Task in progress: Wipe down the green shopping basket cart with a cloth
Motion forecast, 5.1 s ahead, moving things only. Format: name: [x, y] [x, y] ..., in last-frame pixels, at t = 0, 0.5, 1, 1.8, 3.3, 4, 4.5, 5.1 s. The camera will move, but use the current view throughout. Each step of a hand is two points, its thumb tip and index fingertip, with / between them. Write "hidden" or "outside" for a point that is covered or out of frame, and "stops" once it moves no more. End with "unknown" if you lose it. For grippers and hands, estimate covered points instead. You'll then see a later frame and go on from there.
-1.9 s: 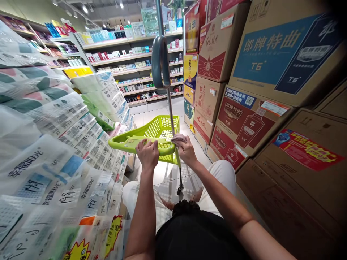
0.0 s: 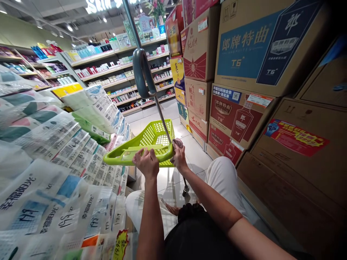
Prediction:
pinkish cleaning cloth: [178, 144] [178, 146] [177, 147] [171, 146] [180, 136] [181, 139] [173, 151] [191, 138]
left hand: [152, 150]/[156, 156] [151, 151]/[155, 157] [150, 151]/[154, 155] [156, 150]/[159, 154] [157, 146]/[153, 148] [159, 145]/[153, 147] [157, 146]/[153, 147] [165, 146]/[159, 145]

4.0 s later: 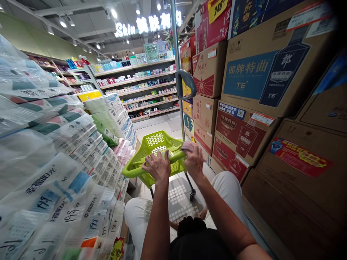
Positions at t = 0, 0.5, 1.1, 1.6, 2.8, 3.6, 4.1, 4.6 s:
pinkish cleaning cloth: [188, 147] [179, 158] [197, 148] hidden [182, 155] [187, 146] [185, 140] [179, 142]
left hand: [167, 151]/[160, 152] [165, 152]/[160, 152] [173, 152]/[167, 151] [175, 152]/[168, 152] [164, 156]/[164, 166] [167, 160]/[168, 166] [165, 159]/[166, 167] [170, 159]/[170, 166]
right hand: [186, 157]/[180, 149] [183, 163]/[178, 153] [189, 153]/[195, 143] unknown

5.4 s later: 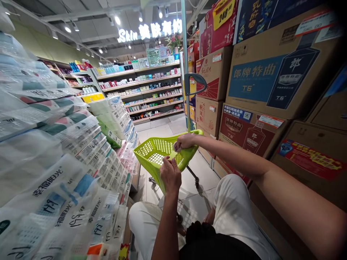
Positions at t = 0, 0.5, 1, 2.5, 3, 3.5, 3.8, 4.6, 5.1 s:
pinkish cleaning cloth: [177, 147] [183, 143] [189, 139] [200, 147] [200, 142] [199, 145] [196, 152] [192, 141] [200, 144]
left hand: [172, 160]/[172, 159] [174, 159]/[174, 159] [172, 159]/[173, 160] [176, 161]/[181, 162] [175, 162]/[181, 164] [177, 161]/[184, 163] [169, 161]/[174, 164] [180, 164]/[181, 163] [184, 162]/[180, 161]

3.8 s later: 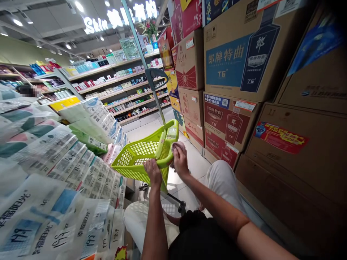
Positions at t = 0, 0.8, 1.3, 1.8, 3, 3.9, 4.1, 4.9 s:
green shopping basket cart: [145, 156] [144, 161] [145, 162] [147, 162] [150, 160] [148, 164] [148, 167] [150, 168]
pinkish cleaning cloth: [178, 148] [174, 138] [181, 140] [187, 149] [193, 147] [187, 135] [193, 136] [187, 145]
left hand: [152, 162]/[159, 164] [164, 163]/[165, 161] [168, 161]/[165, 159] [166, 161]/[165, 159] [172, 159]/[170, 157] [178, 159]/[175, 154] [176, 160]/[172, 157] [174, 161]/[173, 157]
right hand: [176, 150]/[173, 145] [174, 149]/[177, 151] [180, 146]/[176, 146] [185, 145]/[182, 141] [192, 144]/[190, 136] [187, 139]/[184, 142] [189, 142]/[185, 143] [186, 152]/[179, 145]

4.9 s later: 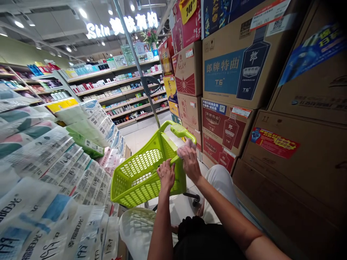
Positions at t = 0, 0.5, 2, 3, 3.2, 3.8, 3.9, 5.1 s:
green shopping basket cart: [149, 171] [153, 171] [153, 167] [153, 168] [156, 166] [165, 164] [164, 162] [152, 167]
pinkish cleaning cloth: [187, 148] [199, 141] [187, 163] [185, 150] [191, 144] [194, 152] [194, 157] [187, 164]
left hand: [174, 164]/[173, 160] [174, 163]/[175, 161] [170, 170]/[170, 165] [173, 171]/[172, 164] [175, 173]/[174, 164] [177, 175]/[176, 165] [176, 175]/[175, 165] [172, 168]/[172, 158]
right hand: [185, 155]/[179, 148] [196, 149]/[200, 140] [187, 164]/[184, 155] [186, 154]/[180, 149] [190, 152]/[186, 145] [190, 161]/[191, 153] [190, 162]/[192, 154] [186, 161]/[187, 156]

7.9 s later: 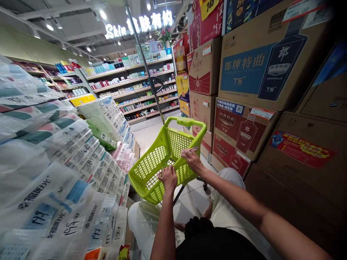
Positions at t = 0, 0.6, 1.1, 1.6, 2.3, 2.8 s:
pinkish cleaning cloth: [188, 152] [187, 155] [193, 148] [196, 145] [198, 139] [184, 152]
right hand: [191, 154]/[182, 151] [190, 158]/[184, 154] [191, 154]/[186, 149] [196, 152]/[190, 146] [198, 149]/[191, 140] [188, 154]/[181, 150]

